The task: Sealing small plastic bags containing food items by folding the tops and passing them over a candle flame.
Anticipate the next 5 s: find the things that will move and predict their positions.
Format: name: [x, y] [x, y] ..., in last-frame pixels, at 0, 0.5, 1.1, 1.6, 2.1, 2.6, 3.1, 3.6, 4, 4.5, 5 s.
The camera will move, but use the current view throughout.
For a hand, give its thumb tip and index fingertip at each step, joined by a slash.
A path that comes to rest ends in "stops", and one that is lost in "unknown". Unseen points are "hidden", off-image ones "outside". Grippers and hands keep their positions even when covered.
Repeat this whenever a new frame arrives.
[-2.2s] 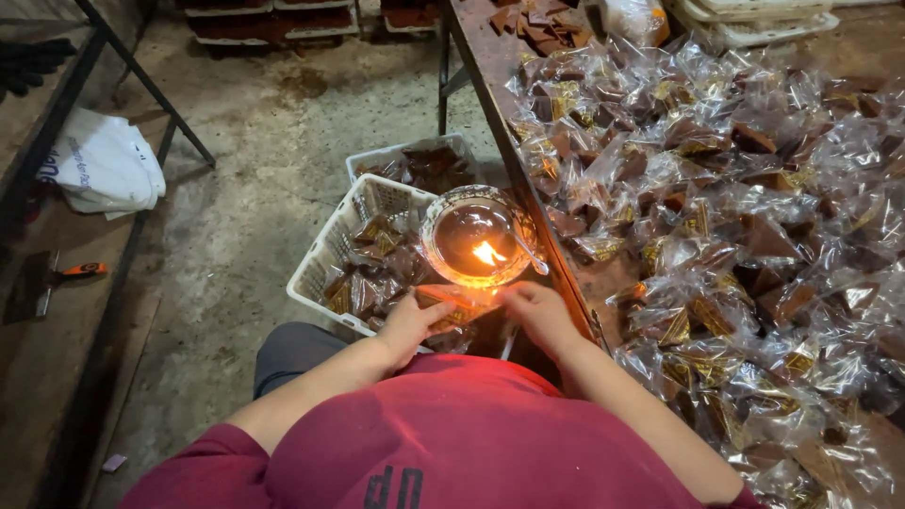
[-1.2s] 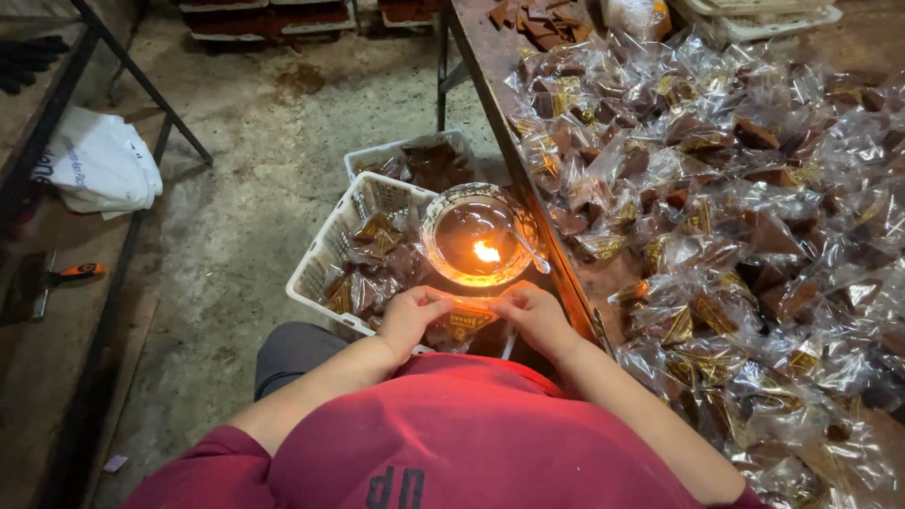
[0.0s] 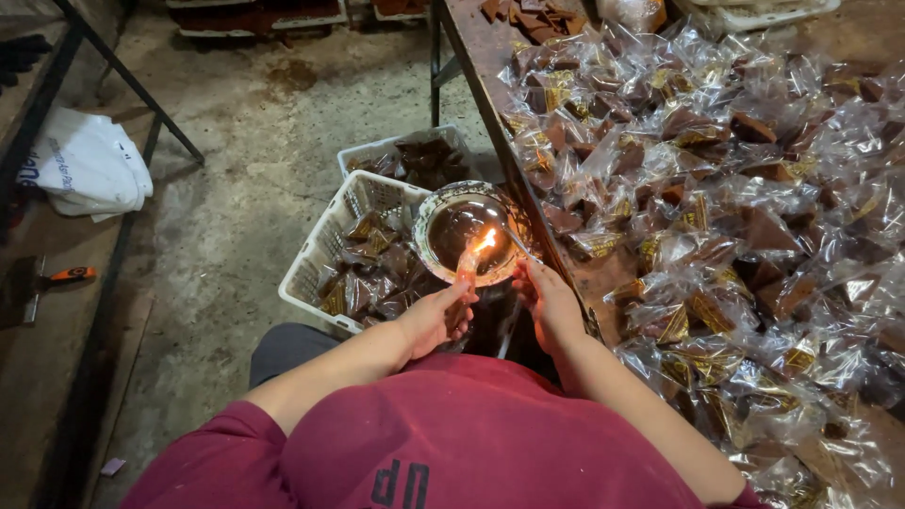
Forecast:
clear bag of brown food with gold label: [462, 290] [483, 312] [408, 298] hidden hidden hidden hidden hidden hidden hidden hidden
clear bag of brown food with gold label: [595, 243] [595, 243] [595, 243] [595, 243] [608, 251] [455, 320] [454, 328] [471, 329] [464, 325] [460, 326] [471, 310]
left hand: [467, 282]/[469, 298] [482, 326]/[480, 310] [415, 288]/[390, 287] [427, 304]/[422, 294] [441, 309]/[444, 299] [455, 317]/[448, 299] [451, 308]/[449, 314] [456, 319]/[453, 321] [448, 308]/[445, 311] [474, 354]/[464, 314] [468, 334]/[465, 322]
right hand: [530, 262]/[520, 262] [497, 283]/[495, 290] [514, 276]/[519, 268] [571, 258]/[597, 234] [582, 241]/[595, 244] [480, 310]/[482, 305] [476, 305]/[483, 282] [490, 294]/[508, 257] [480, 309]/[483, 294] [483, 292]/[485, 302] [521, 265]/[513, 264]

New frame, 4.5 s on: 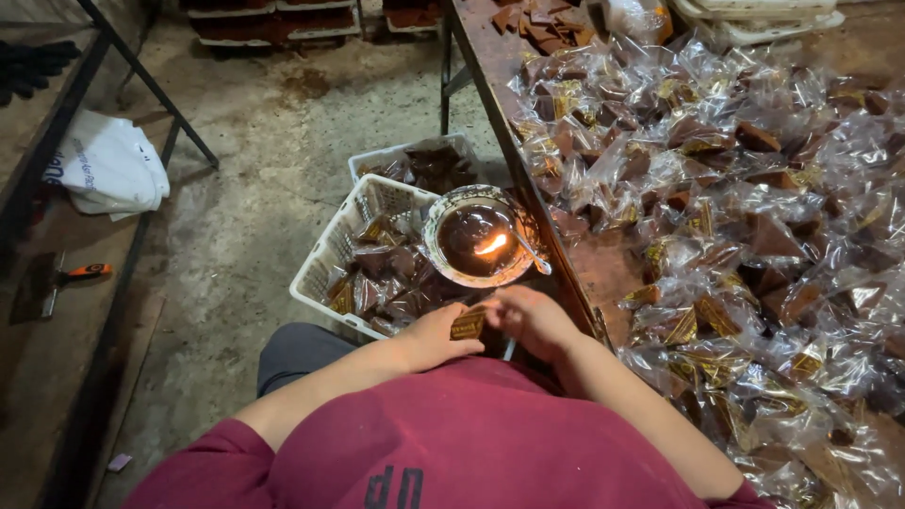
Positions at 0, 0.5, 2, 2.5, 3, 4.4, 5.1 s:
clear bag of brown food with gold label: [470, 324] [480, 309] [424, 301] hidden hidden hidden hidden
clear bag of brown food with gold label: hidden hidden hidden hidden [465, 316] [483, 321] [469, 295]
left hand: [482, 353]/[472, 314] [476, 334]/[473, 323] [424, 291]/[402, 285] [445, 308]/[446, 296] [463, 319]/[459, 300] [498, 345]/[489, 328] [472, 294]/[479, 310]
right hand: [493, 292]/[494, 302] [530, 266]/[522, 265] [546, 264]/[567, 251] [647, 249]/[679, 234] [498, 293]/[509, 261] [490, 293]/[486, 292] [519, 270]/[510, 270]

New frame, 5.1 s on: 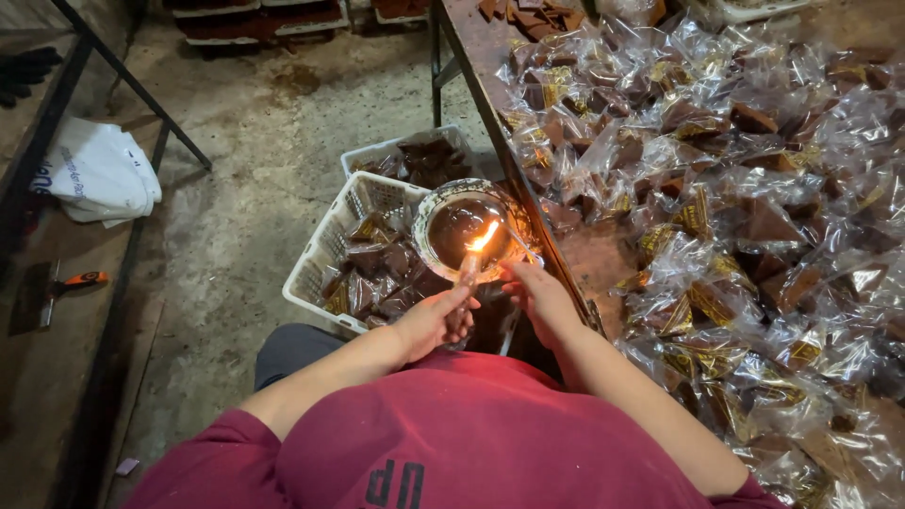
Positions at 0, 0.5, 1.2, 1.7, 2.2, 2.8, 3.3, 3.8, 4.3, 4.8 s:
clear bag of brown food with gold label: [636, 283] [636, 283] [613, 266] [597, 255] [467, 298] [467, 321] [461, 322] [471, 325] [459, 286] [478, 307]
left hand: [467, 289]/[474, 305] [462, 307]/[453, 278] [424, 296]/[414, 284] [434, 304]/[435, 294] [449, 309]/[445, 293] [463, 316]/[459, 307] [457, 307]/[446, 290] [484, 346]/[478, 316] [463, 286]/[471, 298] [481, 320]/[480, 321]
right hand: [513, 263]/[505, 263] [476, 302]/[481, 307] [620, 271]/[660, 248] [613, 249]/[614, 233] [514, 278]/[523, 257] [485, 298]/[488, 268] [478, 300]/[488, 318] [478, 300]/[479, 279] [532, 260]/[526, 254] [493, 282]/[489, 279]

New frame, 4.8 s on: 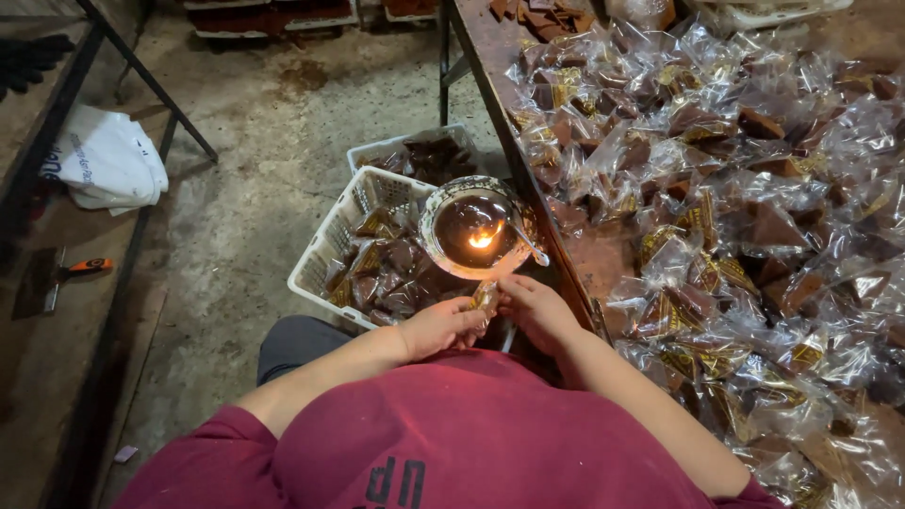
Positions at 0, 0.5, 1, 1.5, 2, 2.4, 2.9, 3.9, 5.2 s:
clear bag of brown food with gold label: [482, 301] [472, 323] hidden hidden hidden hidden hidden hidden hidden
clear bag of brown food with gold label: hidden hidden hidden hidden [668, 253] [470, 293] [471, 321] [469, 312] [485, 305]
left hand: [486, 314]/[484, 316] [473, 312]/[472, 298] [423, 290]/[424, 281] [454, 315]/[456, 313] [454, 321]/[456, 316] [428, 278]/[462, 294] [464, 314]/[462, 300] [478, 331]/[469, 308] [480, 313]/[482, 298]
right hand: [498, 277]/[494, 274] [483, 299]/[491, 315] [486, 297]/[493, 309] [642, 258]/[690, 233] [665, 253]/[667, 257] [510, 290]/[504, 290] [492, 285]/[489, 266] [501, 275]/[501, 288] [493, 277]/[489, 283]

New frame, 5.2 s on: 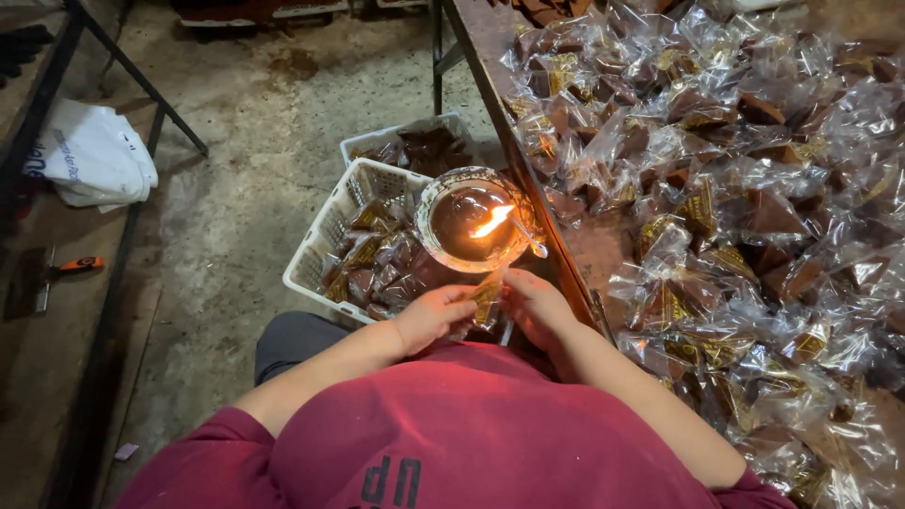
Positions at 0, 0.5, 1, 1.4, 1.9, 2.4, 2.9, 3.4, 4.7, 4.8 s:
clear bag of brown food with gold label: [485, 298] [450, 312] hidden hidden hidden hidden hidden hidden hidden hidden
clear bag of brown food with gold label: [655, 235] [655, 235] [655, 235] [634, 237] [604, 247] [461, 306] [465, 302] [468, 319] [462, 320] [463, 313]
left hand: [480, 306]/[482, 291] [452, 295]/[446, 276] [438, 298]/[433, 287] [441, 302]/[438, 293] [443, 304]/[441, 295] [461, 314]/[461, 282] [460, 308]/[454, 282] [467, 316]/[463, 308] [455, 299]/[450, 302] [451, 296]/[443, 295]
right hand: [493, 270]/[488, 275] [479, 287]/[486, 306] [607, 235]/[640, 218] [616, 255]/[658, 224] [592, 254]/[622, 246] [472, 328]/[489, 296] [491, 283]/[500, 274] [494, 278]/[492, 265] [478, 318]/[482, 309] [490, 297]/[498, 300]

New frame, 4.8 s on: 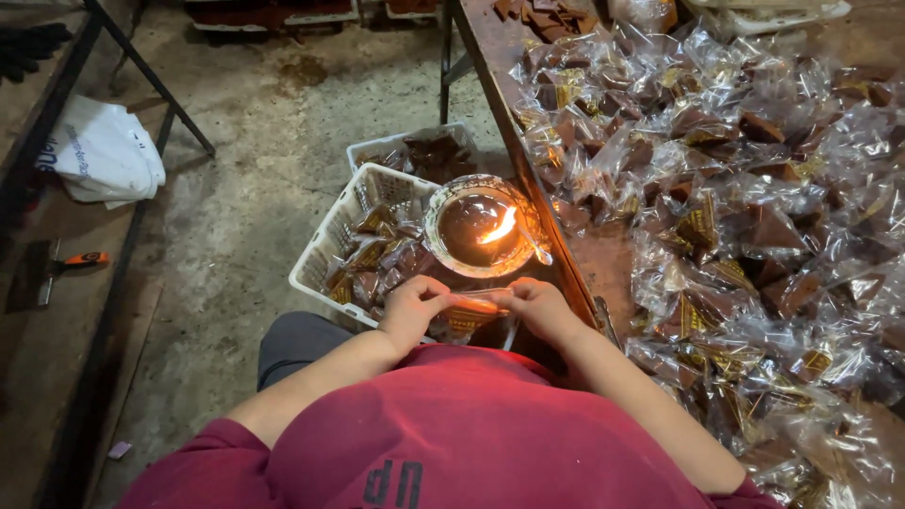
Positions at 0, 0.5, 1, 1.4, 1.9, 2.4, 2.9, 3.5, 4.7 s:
clear bag of brown food with gold label: [470, 317] [473, 309] [471, 289] [471, 285] [469, 303] hidden hidden hidden hidden
clear bag of brown food with gold label: hidden hidden hidden hidden hidden hidden [599, 258] [465, 300] [470, 314]
left hand: [458, 300]/[450, 299] [484, 341]/[472, 316] [473, 292]/[477, 302] [471, 287]/[478, 298] [472, 308]/[459, 272] [423, 288]/[392, 273] [435, 298]/[432, 289] [461, 310]/[464, 296] [473, 321]/[468, 302]
right hand: [495, 303]/[503, 306] [513, 273]/[509, 268] [540, 253]/[531, 249] [516, 266]/[511, 266] [481, 308]/[487, 314] [592, 249]/[608, 242] [614, 244]/[623, 230] [496, 298]/[498, 290] [492, 291]/[496, 279]

